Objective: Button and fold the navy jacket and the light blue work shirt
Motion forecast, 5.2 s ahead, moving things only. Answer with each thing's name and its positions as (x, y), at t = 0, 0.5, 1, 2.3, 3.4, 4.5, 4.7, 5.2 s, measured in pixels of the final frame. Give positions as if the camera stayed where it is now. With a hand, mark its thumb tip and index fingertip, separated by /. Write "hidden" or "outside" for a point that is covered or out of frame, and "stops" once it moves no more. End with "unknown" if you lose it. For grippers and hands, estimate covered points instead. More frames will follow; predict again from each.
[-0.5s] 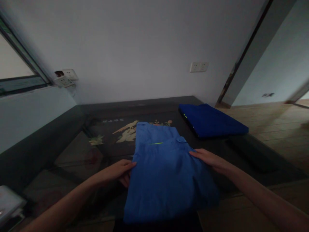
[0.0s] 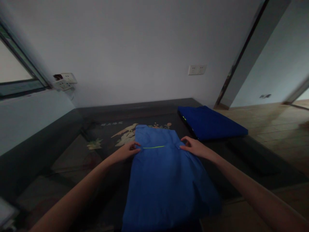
light blue work garment: (165, 177) (166, 177) (166, 162) (158, 154) (158, 154) stops
left hand: (141, 150)/(141, 147) (143, 155)/(144, 153) (136, 129)/(138, 127) (137, 125)/(138, 124) (145, 131)/(144, 125) (128, 177)/(129, 172) (130, 176)/(130, 173) (135, 181)/(133, 182)
right hand: (180, 147)/(181, 142) (183, 144)/(179, 140) (182, 120)/(179, 114) (168, 123)/(166, 120) (165, 140)/(164, 134) (203, 172)/(202, 174) (198, 171)/(200, 173) (195, 173)/(198, 172)

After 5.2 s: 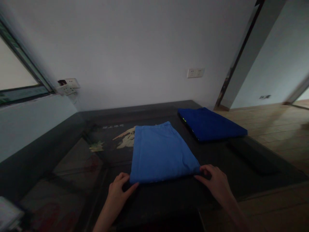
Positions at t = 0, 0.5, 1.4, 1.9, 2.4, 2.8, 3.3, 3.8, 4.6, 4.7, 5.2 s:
light blue work garment: (161, 154) (159, 151) (160, 153) (161, 157) (160, 160) (160, 160) (161, 163) stops
left hand: (137, 182)/(135, 183) (134, 173)/(131, 178) (132, 175)/(129, 182) (132, 183)/(128, 190) (130, 189)/(126, 195) (130, 190)/(126, 196) (129, 191)/(122, 185) (150, 178)/(153, 165) (151, 181)/(153, 165) (151, 181)/(153, 165) (161, 178)/(162, 163)
right hand: (196, 174)/(199, 172) (196, 167)/(203, 171) (201, 166)/(204, 169) (201, 173)/(204, 176) (207, 173)/(204, 173) (206, 169)/(202, 168) (207, 171)/(206, 172) (172, 169)/(171, 157) (180, 169)/(180, 156) (180, 169)/(180, 156) (179, 162)/(178, 149)

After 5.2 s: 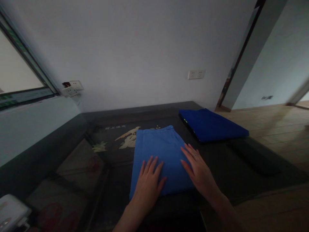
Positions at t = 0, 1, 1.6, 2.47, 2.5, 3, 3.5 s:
left hand: (163, 178)/(164, 163) (154, 152)/(153, 143) unknown
right hand: (181, 162)/(180, 149) (166, 141)/(169, 132) unknown

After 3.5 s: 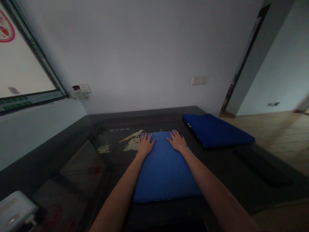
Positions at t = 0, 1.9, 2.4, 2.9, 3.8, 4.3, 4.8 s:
light blue work garment: (164, 168) (164, 165) (165, 164) (180, 147) (220, 120) (215, 127) (214, 130)
right hand: (167, 137)/(170, 133) (198, 171)/(199, 173) (199, 168)/(197, 162) (210, 145)/(208, 139) (249, 114)/(245, 111) (244, 127)/(241, 124) (247, 131)/(247, 129)

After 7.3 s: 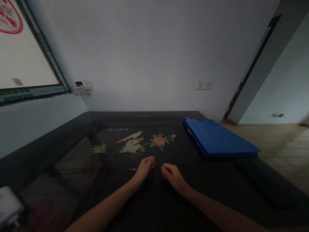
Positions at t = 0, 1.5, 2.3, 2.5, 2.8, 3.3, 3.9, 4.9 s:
left hand: (156, 156)/(151, 166) (164, 168)/(161, 179) stops
right hand: (160, 167)/(165, 177) (161, 174)/(162, 180) stops

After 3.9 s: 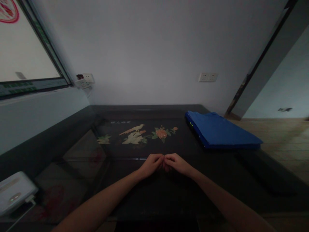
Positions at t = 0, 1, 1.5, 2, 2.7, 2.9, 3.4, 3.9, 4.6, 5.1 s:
light blue work garment: (219, 130) (219, 130) (219, 130) (219, 130) (219, 130) (219, 130) (223, 130) (225, 130) (210, 129) (179, 156)
left hand: (165, 157)/(163, 167) (167, 158)/(161, 168) (167, 158)/(161, 169) (167, 159)/(162, 169) (167, 159)/(161, 169) (167, 159)/(162, 169) (168, 159)/(162, 170) (168, 159)/(162, 170) (166, 156)/(164, 164) (150, 141)/(154, 143)

